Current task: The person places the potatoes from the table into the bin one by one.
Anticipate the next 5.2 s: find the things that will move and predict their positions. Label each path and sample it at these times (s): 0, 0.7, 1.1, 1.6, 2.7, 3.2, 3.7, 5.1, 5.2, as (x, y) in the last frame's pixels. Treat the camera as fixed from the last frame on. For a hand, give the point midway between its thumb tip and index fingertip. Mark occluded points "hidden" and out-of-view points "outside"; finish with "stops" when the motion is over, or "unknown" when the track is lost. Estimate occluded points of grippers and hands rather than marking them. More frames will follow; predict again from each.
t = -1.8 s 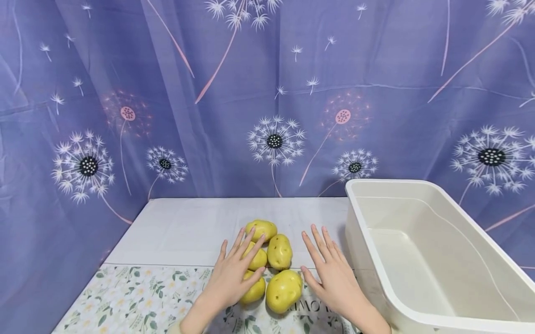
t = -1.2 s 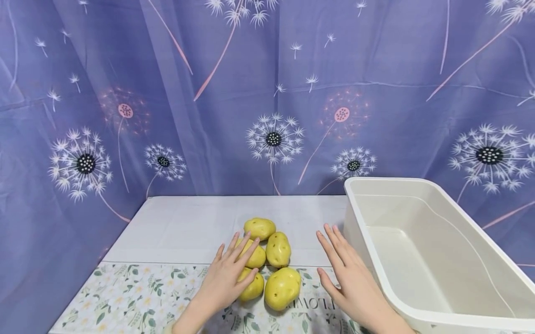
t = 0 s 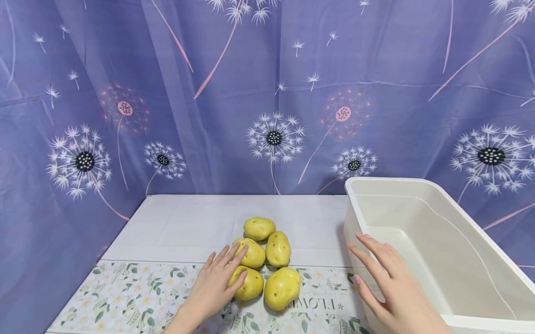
left hand: (250, 259) (246, 262) (247, 267) (247, 270) (253, 276) (254, 278) (257, 283) (255, 288) (255, 287)
right hand: (355, 260) (392, 259) (423, 253) (453, 249) (493, 244) (487, 245) (478, 243) (471, 246) (472, 247)

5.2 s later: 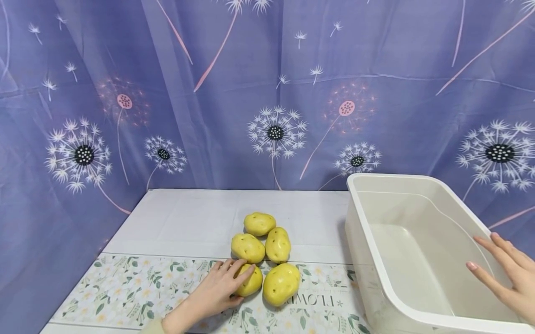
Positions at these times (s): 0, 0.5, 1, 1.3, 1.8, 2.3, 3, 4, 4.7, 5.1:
yellow potato: (247, 279) (248, 279) (249, 279) (250, 278) (254, 276) (262, 273) (276, 271) (299, 262) (320, 254) (333, 250)
left hand: (254, 283) (253, 284) (254, 283) (255, 282) (259, 279) (268, 277) (280, 277) (302, 269) (323, 259) (336, 255)

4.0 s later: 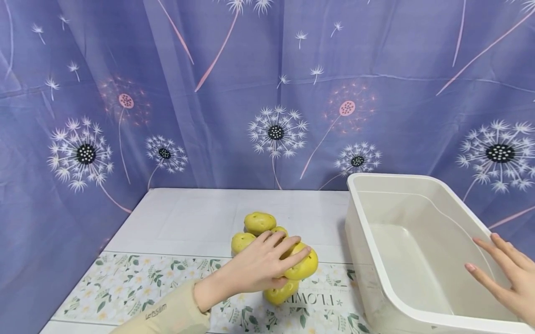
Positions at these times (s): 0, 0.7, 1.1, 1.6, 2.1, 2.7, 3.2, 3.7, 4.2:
yellow potato: (298, 261) (320, 252) (333, 249) (345, 243) (354, 239) (363, 237) (371, 236) (389, 242) (404, 241)
left hand: (302, 267) (323, 258) (335, 253) (347, 246) (357, 241) (365, 240) (373, 240) (391, 246) (406, 244)

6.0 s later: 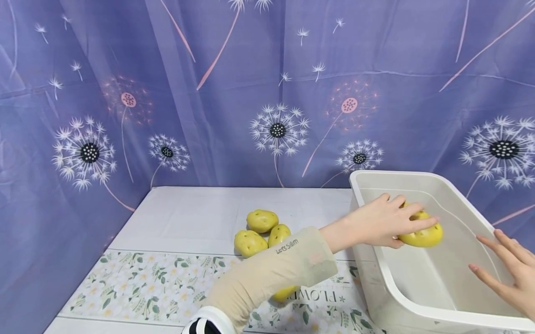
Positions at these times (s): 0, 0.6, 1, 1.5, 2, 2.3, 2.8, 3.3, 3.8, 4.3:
yellow potato: (420, 228) (419, 228) (420, 230) (418, 233) (404, 247) stops
left hand: (422, 234) (422, 234) (423, 236) (424, 238) (428, 235) (427, 235) (417, 234) (407, 230) (387, 221) (368, 216)
right hand: (477, 242) (476, 243) (477, 243) (477, 242) (476, 244) (477, 244) (466, 250) (464, 249) (464, 248) (468, 253)

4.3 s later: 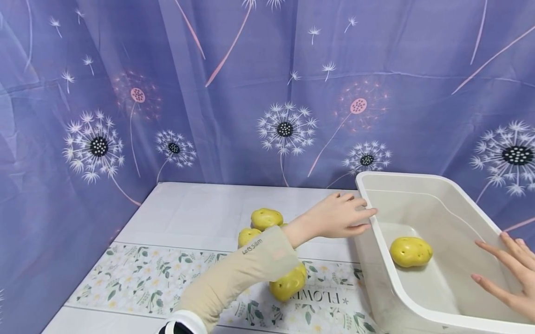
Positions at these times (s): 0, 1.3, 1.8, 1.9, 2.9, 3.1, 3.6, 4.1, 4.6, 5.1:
left hand: (376, 218) (334, 230) (326, 240) (323, 242) (306, 261) (305, 265) (304, 275) (304, 282) (304, 286) (304, 292)

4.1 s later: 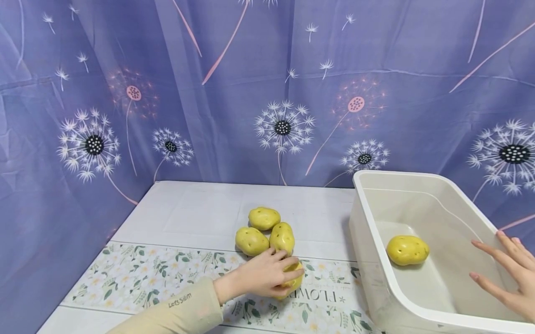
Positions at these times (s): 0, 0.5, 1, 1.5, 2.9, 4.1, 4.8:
large yellow potato: (286, 278) (286, 278) (287, 278) (287, 278) (294, 269) (316, 246) (334, 236)
left hand: (301, 281) (301, 285) (301, 291) (298, 293) (302, 282) (325, 259) (343, 250)

